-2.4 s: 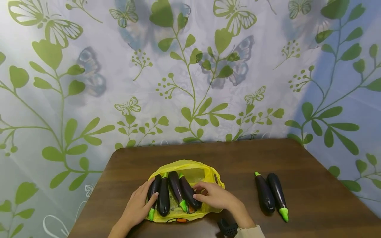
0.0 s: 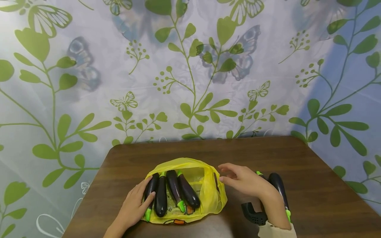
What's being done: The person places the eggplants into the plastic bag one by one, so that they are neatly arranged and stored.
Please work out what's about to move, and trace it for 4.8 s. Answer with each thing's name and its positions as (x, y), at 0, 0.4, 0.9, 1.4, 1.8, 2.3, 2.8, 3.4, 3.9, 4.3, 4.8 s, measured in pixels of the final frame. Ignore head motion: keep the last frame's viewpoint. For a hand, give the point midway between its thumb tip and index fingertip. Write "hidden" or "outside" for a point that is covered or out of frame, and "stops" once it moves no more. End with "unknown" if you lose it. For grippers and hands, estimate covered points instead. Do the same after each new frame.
right hand: (221, 174) (225, 174) (230, 175) (235, 174) (239, 173) (243, 173) (246, 173) (250, 170) (260, 163) (261, 167) (257, 172)

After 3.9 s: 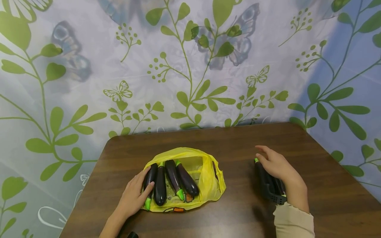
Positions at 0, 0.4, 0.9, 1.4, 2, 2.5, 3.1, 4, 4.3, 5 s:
dark purple eggplant with green stem: (264, 179) (264, 179) (261, 178) (258, 177) (258, 177) (256, 175) (254, 173) (249, 170) (247, 170) (239, 176)
right hand: (259, 152) (259, 156) (256, 161) (253, 166) (253, 165) (251, 163) (249, 163) (242, 160) (241, 160) (234, 167)

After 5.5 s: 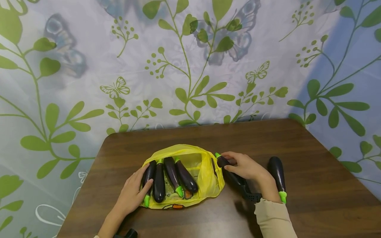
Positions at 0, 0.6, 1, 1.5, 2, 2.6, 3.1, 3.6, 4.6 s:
dark purple eggplant with green stem: (230, 171) (225, 169) (221, 168) (215, 165) (208, 167) (199, 173) (196, 175) (192, 179) (191, 183)
dark purple eggplant with green stem: (186, 177) (186, 177) (186, 177) (186, 177) (186, 177) (186, 177) (185, 179) (183, 182) (181, 183)
right hand: (226, 162) (221, 160) (217, 160) (212, 159) (204, 163) (194, 169) (190, 169) (188, 176) (192, 176)

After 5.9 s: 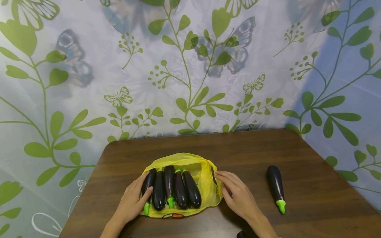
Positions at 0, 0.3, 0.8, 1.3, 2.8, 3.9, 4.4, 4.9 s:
dark purple eggplant with green stem: (276, 187) (276, 187) (276, 187) (276, 187) (276, 187) (270, 182) stops
right hand: (221, 181) (225, 179) (239, 176) (248, 175) (258, 172) (273, 172) stops

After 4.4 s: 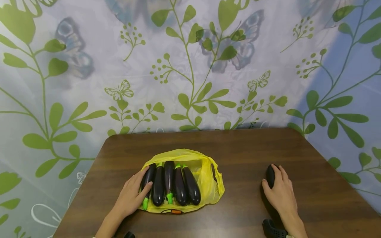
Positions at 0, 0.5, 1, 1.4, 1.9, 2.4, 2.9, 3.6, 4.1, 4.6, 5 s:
dark purple eggplant with green stem: (273, 182) (273, 183) (272, 183) (273, 183) (272, 181) (269, 179) (266, 176) (263, 175) (260, 174) (256, 173) (252, 173)
right hand: (272, 172) (274, 173) (274, 174) (274, 173) (272, 171) (269, 169) (267, 167) (265, 167) (261, 168) (257, 168) (254, 169)

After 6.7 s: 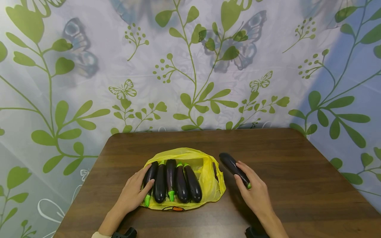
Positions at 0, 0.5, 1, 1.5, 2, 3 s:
dark purple eggplant with green stem: (235, 170) (225, 172) (220, 174) (213, 175) (209, 177) (201, 178)
right hand: (239, 171) (229, 175) (225, 177) (221, 180) (216, 183) (207, 190)

